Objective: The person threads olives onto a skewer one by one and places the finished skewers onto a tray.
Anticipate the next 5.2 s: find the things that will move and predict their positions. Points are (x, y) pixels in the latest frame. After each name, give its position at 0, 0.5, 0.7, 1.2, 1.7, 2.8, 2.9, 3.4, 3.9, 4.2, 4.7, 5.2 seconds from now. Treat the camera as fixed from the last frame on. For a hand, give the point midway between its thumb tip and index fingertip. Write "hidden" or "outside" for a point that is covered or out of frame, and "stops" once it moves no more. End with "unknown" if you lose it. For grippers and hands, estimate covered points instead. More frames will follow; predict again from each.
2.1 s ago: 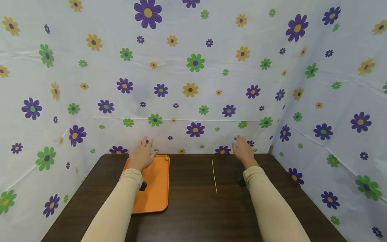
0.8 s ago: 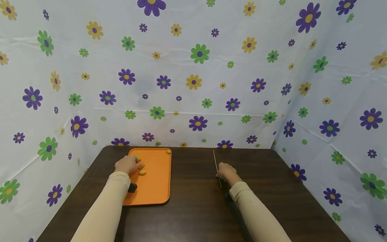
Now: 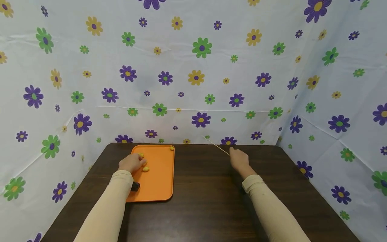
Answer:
thin wooden skewer: (229, 154) (223, 138) (220, 137) (222, 140) (222, 140) (220, 142) (220, 142) (221, 141) (222, 137) (221, 135) (221, 132) (219, 131)
green olive: (145, 163) (145, 163) (145, 163) (147, 165) (144, 163) (146, 169) (146, 169) (145, 164) (149, 151) (153, 147) (160, 140) (167, 136)
left hand: (142, 164) (142, 163) (143, 164) (144, 168) (143, 167) (142, 169) (142, 170) (143, 167) (147, 153) (151, 149) (158, 141) (166, 138)
right hand: (233, 157) (237, 141) (237, 140) (240, 143) (240, 144) (237, 146) (236, 145) (238, 144) (238, 141) (237, 138) (236, 135) (235, 134)

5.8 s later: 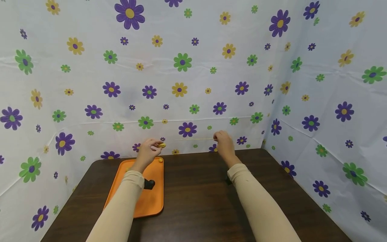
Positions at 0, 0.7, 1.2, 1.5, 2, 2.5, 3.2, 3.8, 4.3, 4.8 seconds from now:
thin wooden skewer: (201, 139) (195, 142) (195, 144) (195, 145) (196, 147) (197, 148) (194, 146) stops
green olive: (162, 145) (166, 146) (168, 148) (168, 149) (170, 149) (173, 150) (170, 146) stops
left hand: (161, 147) (166, 148) (167, 150) (168, 150) (169, 151) (171, 151) (168, 147) (166, 146) stops
right hand: (216, 139) (212, 141) (212, 143) (212, 144) (213, 147) (213, 147) (210, 146) stops

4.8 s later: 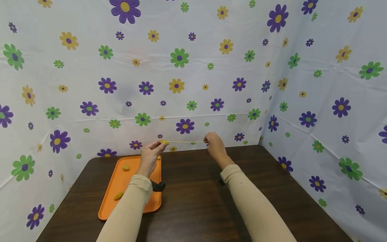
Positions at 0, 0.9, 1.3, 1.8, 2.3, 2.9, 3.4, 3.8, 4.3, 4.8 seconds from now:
thin wooden skewer: (190, 142) (190, 142) (188, 143) (186, 143) (184, 143) (183, 143) (181, 142) (180, 143) (177, 142) (175, 142)
green olive: (164, 143) (167, 143) (167, 143) (168, 143) (169, 143) (171, 143) (171, 143) (173, 144) stops
left hand: (162, 143) (164, 144) (166, 144) (166, 144) (168, 144) (170, 145) (170, 144) (172, 144) stops
right hand: (207, 143) (205, 144) (202, 144) (200, 144) (199, 145) (198, 144) (195, 143) (195, 143) (191, 143) (190, 144)

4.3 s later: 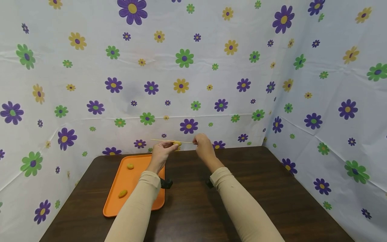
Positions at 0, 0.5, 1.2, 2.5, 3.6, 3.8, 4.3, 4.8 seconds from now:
thin wooden skewer: (181, 142) (179, 142) (177, 142) (182, 145) (186, 149) (186, 149) (186, 151) (183, 154)
green olive: (177, 143) (179, 144) (181, 145) (188, 148) (192, 151) (192, 152) (192, 153) (190, 156)
green olive: (130, 167) (130, 167) (130, 167) (130, 167) (132, 167) (132, 167) (144, 159) (156, 153)
left hand: (176, 144) (178, 144) (180, 145) (153, 154) (129, 171) (130, 171) (142, 162) (154, 155)
right hand: (195, 143) (193, 143) (191, 144) (198, 148) (201, 151) (201, 151) (202, 153) (200, 155)

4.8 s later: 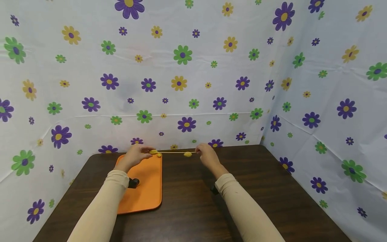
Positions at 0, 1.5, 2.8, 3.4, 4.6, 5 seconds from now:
left hand: (151, 154) (154, 155) (156, 153) (157, 154) (157, 148) (157, 149)

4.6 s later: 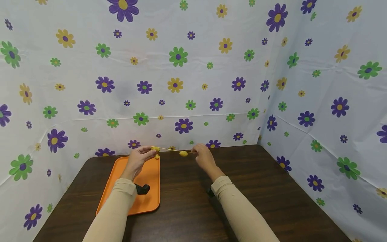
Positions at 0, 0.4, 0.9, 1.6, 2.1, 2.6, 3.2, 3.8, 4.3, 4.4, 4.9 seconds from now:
thin wooden skewer: (178, 151) (178, 151) (177, 150) (176, 150) (174, 150) (171, 150) (170, 148) (174, 150) (179, 151) stops
green olive: (184, 154) (184, 153) (183, 153) (182, 153) (180, 153) (178, 153) (176, 152) (180, 152) (185, 154) stops
green olive: (155, 149) (157, 150) (160, 151) (164, 151) (165, 151) (168, 152) (167, 150) (171, 152) (177, 153) stops
left hand: (154, 150) (155, 151) (158, 152) (161, 152) (163, 152) (166, 153) (166, 152) (149, 158) (119, 186) unknown
right hand: (195, 154) (196, 153) (196, 153) (194, 153) (192, 153) (190, 153) (187, 152) (191, 152) (197, 154) stops

